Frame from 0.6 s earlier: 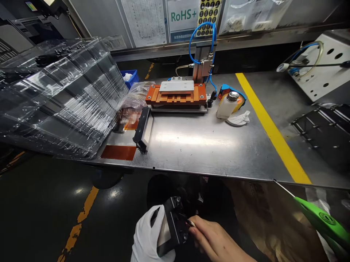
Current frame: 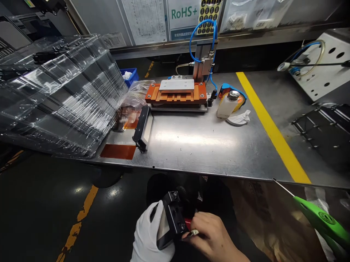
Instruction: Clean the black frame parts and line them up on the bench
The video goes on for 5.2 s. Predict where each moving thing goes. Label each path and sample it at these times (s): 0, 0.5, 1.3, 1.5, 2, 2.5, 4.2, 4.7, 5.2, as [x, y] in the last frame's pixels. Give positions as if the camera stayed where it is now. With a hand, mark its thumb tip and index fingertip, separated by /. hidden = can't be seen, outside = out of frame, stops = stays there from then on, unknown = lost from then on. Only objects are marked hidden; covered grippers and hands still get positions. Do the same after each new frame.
black frame part with window: [170, 221] [173, 228] [144, 221] [144, 221] [148, 221] [147, 222] [161, 219] stops
small metal trimming knife: [192, 233] [198, 202] [185, 234] [185, 235] [193, 205] [193, 204] [193, 229] [188, 228] [186, 232]
left hand: [163, 225]/[160, 202] [165, 234]/[163, 207] [140, 221]/[159, 196] [141, 221]/[160, 196] [143, 222]/[161, 198] [142, 224]/[166, 201] [153, 237]/[167, 223] [160, 242]/[169, 231] [153, 228]/[163, 220]
right hand: [182, 233]/[194, 242] [194, 197]/[188, 203] [175, 217]/[174, 232] [178, 213]/[171, 232] [190, 210]/[183, 200] [191, 207]/[184, 199] [193, 219]/[180, 218] [179, 253]/[186, 236] outside/[189, 240]

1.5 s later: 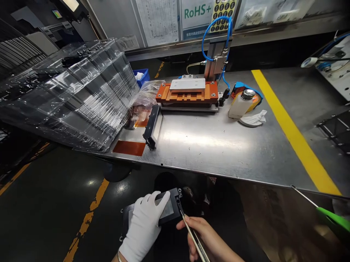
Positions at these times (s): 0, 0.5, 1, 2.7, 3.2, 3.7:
black frame part with window: [152, 214] [156, 215] [155, 216] [169, 215] stops
small metal trimming knife: [191, 233] [201, 205] [201, 203] [200, 227] [195, 225] [193, 228]
left hand: [149, 214]/[167, 192] [151, 215]/[169, 195] [150, 217]/[174, 198] [160, 230]/[174, 219] [167, 235]/[176, 226] [161, 222]/[170, 215]
right hand: [186, 210]/[178, 228] [197, 208]/[191, 198] [198, 206]/[192, 198] [201, 217]/[188, 215] [186, 248]/[193, 233] outside/[196, 237]

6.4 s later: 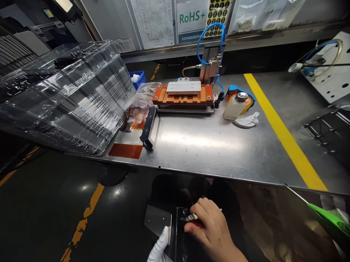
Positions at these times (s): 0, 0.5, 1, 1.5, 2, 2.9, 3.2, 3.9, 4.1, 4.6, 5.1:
black frame part with window: hidden hidden [162, 213] [160, 208] [162, 208] [132, 223] [131, 224] [134, 220] [134, 220] [137, 214] [141, 209]
small metal trimming knife: [194, 217] [194, 211] [201, 212] [191, 220] [191, 225] [185, 224] [185, 225] [205, 205] [204, 204] [204, 203] [201, 204]
right hand: [188, 230]/[193, 221] [190, 225]/[195, 220] [191, 216]/[193, 212] [183, 238]/[188, 229] [180, 230]/[193, 231] [179, 215]/[173, 223] [178, 216]/[172, 227] [181, 214]/[188, 208] [178, 212]/[188, 208] [179, 217]/[188, 212] [174, 231]/[191, 218]

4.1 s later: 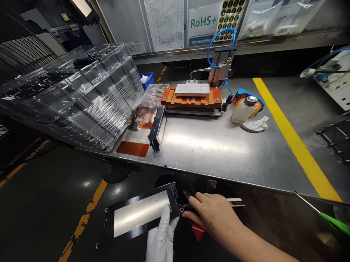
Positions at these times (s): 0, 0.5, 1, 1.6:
black frame part with window: [141, 215] [144, 210] [149, 205] [140, 214]
left hand: [169, 210]/[168, 205] [170, 213]/[166, 204] [171, 211]/[176, 209] [170, 221]/[164, 209]
right hand: [184, 211]/[194, 208] [184, 216]/[194, 212] [180, 229]/[196, 218] [183, 218]/[195, 213]

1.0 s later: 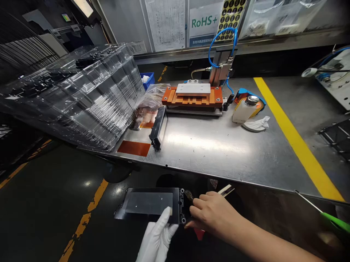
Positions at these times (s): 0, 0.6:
black frame part with window: [150, 204] [142, 213]
left hand: [172, 209]/[178, 207] [171, 219]/[165, 207]
right hand: [181, 227]/[198, 216] [184, 217]/[196, 211]

